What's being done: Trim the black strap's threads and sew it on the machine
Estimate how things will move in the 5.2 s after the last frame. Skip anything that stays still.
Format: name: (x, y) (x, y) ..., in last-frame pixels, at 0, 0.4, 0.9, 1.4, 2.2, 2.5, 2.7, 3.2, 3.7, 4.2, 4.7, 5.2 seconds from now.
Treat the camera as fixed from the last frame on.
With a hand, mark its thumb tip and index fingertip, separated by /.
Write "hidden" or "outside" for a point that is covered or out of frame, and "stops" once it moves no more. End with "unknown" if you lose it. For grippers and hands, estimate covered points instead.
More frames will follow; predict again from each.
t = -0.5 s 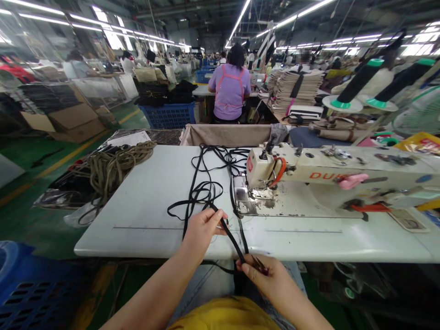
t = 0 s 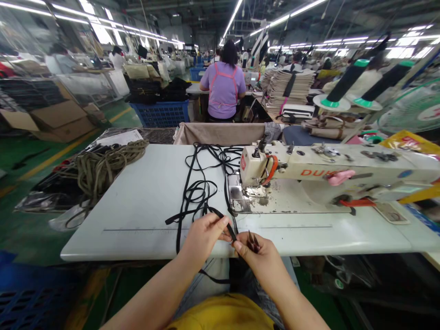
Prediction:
long black strap: (210, 209) (211, 213) (215, 216) (214, 216) (216, 217) (206, 213) (207, 213) (208, 215) (209, 212) (194, 199) (209, 207) (210, 210)
small thread snips: (253, 243) (257, 243) (252, 244) (249, 243) (264, 230) (261, 233) (246, 239) (246, 238) (239, 237) (258, 251) (255, 235) (255, 242)
left hand: (231, 218)/(230, 226) (234, 222)/(231, 230) (240, 229)/(236, 238) (241, 227)/(235, 235) (239, 228)/(238, 238) (226, 213)/(221, 223) (228, 216)/(223, 225) (228, 222)/(225, 235) (225, 217)/(223, 228) (183, 184)/(186, 194) (218, 203)/(215, 213) (219, 204)/(216, 216)
right hand: (233, 241)/(238, 250) (240, 237)/(239, 238) (241, 238)/(241, 247) (245, 240)/(240, 236) (246, 223)/(247, 229) (242, 227)/(243, 232) (237, 236)/(235, 240) (232, 239)/(232, 251) (233, 236)/(233, 248) (241, 251)/(245, 261) (240, 228)/(234, 216) (235, 252)/(234, 262)

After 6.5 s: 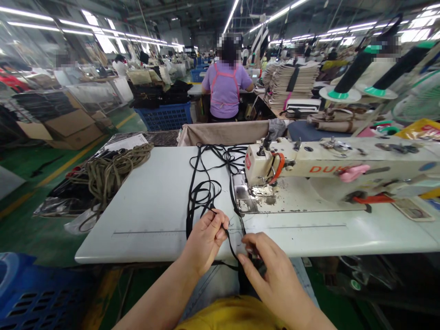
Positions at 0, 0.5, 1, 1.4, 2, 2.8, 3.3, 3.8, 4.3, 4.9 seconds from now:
long black strap: (212, 207) (213, 207) (212, 207) (212, 207) (211, 208) (220, 206) (219, 207) (221, 207) (212, 208) (229, 213)
small thread snips: (253, 253) (238, 240) (235, 243) (238, 239) (258, 248) (254, 234) (257, 225) (249, 234) (245, 252) (261, 222)
left hand: (223, 212)/(222, 222) (223, 213)/(222, 223) (224, 213)/(224, 224) (224, 214)/(224, 225) (226, 214)/(225, 225) (239, 227)/(237, 230) (236, 220)/(231, 225) (237, 224)/(232, 229) (223, 212)/(218, 227) (245, 253)/(244, 254)
right hand: (243, 253)/(241, 244) (243, 244)/(238, 232) (241, 249)/(236, 236) (242, 247)/(239, 233) (242, 243)/(242, 238) (237, 231)/(243, 240) (247, 222)/(246, 229) (233, 236)/(237, 245) (235, 250)/(235, 261) (251, 223)/(255, 225)

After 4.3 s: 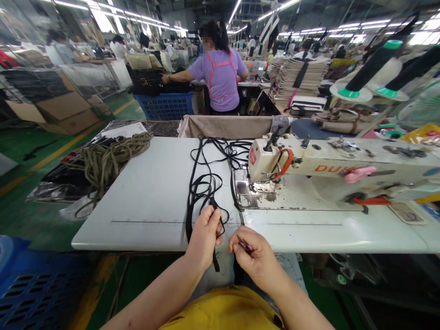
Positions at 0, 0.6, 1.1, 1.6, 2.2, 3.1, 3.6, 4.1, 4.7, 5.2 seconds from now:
long black strap: (213, 202) (230, 207) (243, 239) (237, 233) (226, 226) (216, 223) (222, 225) (225, 227) (223, 228) (244, 226)
small thread snips: (245, 246) (263, 218) (279, 218) (290, 215) (299, 218) (305, 228) (311, 229) (316, 230) (313, 225) (304, 222)
left hand: (225, 206)/(218, 220) (245, 247)/(244, 248) (234, 260)/(231, 261) (210, 243)/(209, 252) (184, 232)/(182, 238) (146, 219)/(141, 229) (155, 222)/(159, 226) (159, 232)/(158, 238) (158, 232)/(153, 242) (196, 232)/(196, 235)
right hand: (235, 244)/(235, 254) (252, 218)/(255, 220) (276, 212)/(281, 215) (283, 212)/(288, 217) (292, 213)/(301, 218) (298, 219)/(309, 220) unknown

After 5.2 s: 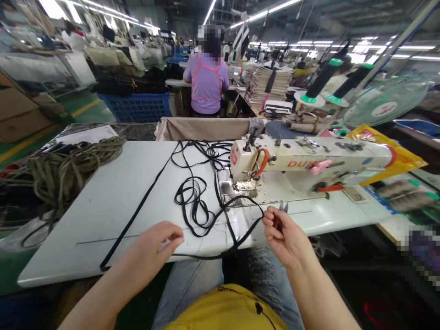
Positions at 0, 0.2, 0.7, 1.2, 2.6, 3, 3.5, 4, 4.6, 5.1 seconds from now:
long black strap: (230, 225) (234, 233) (239, 227) (235, 224) (238, 209) (242, 208) (239, 207) (235, 213) (217, 227) (218, 227)
small thread snips: (282, 213) (278, 211) (272, 212) (260, 224) (254, 224) (254, 215) (256, 222) (259, 249) (299, 284) hidden
left hand: (182, 238)/(183, 241) (227, 245)/(232, 231) (246, 234)/(245, 242) (240, 228)/(241, 235) (248, 247)/(247, 256) (250, 254)/(240, 253) (247, 248)/(239, 246) (247, 243)/(253, 239) (194, 196)/(197, 201) (185, 187)/(186, 193)
right hand: (269, 209)/(274, 210) (265, 211)/(269, 211) (258, 211)/(257, 214) (258, 228)/(255, 227) (243, 224)/(246, 236) (248, 218)/(243, 228) (245, 223)/(247, 231) (243, 258)/(255, 263) (288, 296)/(303, 299) unknown

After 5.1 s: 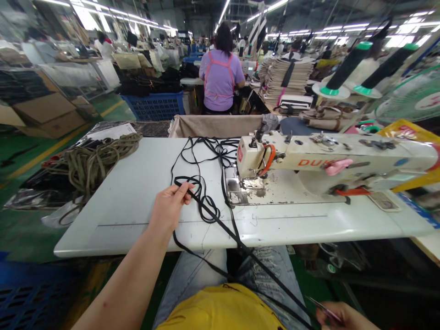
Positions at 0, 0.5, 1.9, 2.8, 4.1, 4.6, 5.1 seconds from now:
long black strap: (221, 224) (223, 219) (231, 218) (239, 224) (241, 223) (237, 217) (243, 221)
small thread snips: hidden hidden (347, 282) (308, 275) (287, 261) (306, 275) (279, 249)
left hand: (190, 182)/(192, 188) (211, 194)/(217, 202) (229, 200)/(234, 212) (229, 201)/(230, 211) (234, 198)/(236, 208) (229, 193)/(232, 202) (250, 210)/(251, 220)

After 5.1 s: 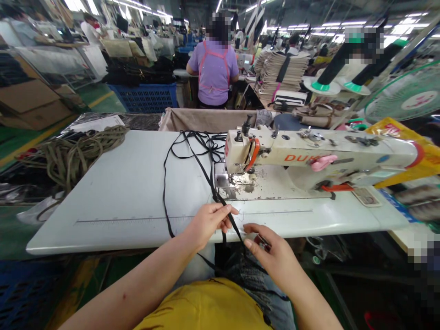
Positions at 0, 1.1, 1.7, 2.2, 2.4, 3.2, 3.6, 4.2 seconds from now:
long black strap: (229, 215) (227, 208) (229, 204) (230, 199) (230, 200) (229, 193) (228, 188) (231, 184)
small thread snips: (262, 243) (279, 266) (269, 238) (257, 236) (254, 238) (248, 230) (241, 214) (239, 207)
left hand: (235, 204)/(237, 215) (231, 200)/(228, 199) (241, 214)/(237, 206) (245, 231)/(254, 212) (235, 232)/(236, 202) (231, 181)/(228, 188) (224, 175)/(222, 177) (225, 170)/(226, 171)
right hand: (246, 239)/(244, 231) (263, 264)/(270, 274) (262, 231)/(250, 222) (247, 226)/(236, 217) (248, 227)/(236, 218) (241, 218)/(230, 206) (241, 205)/(228, 198) (238, 200)/(228, 190)

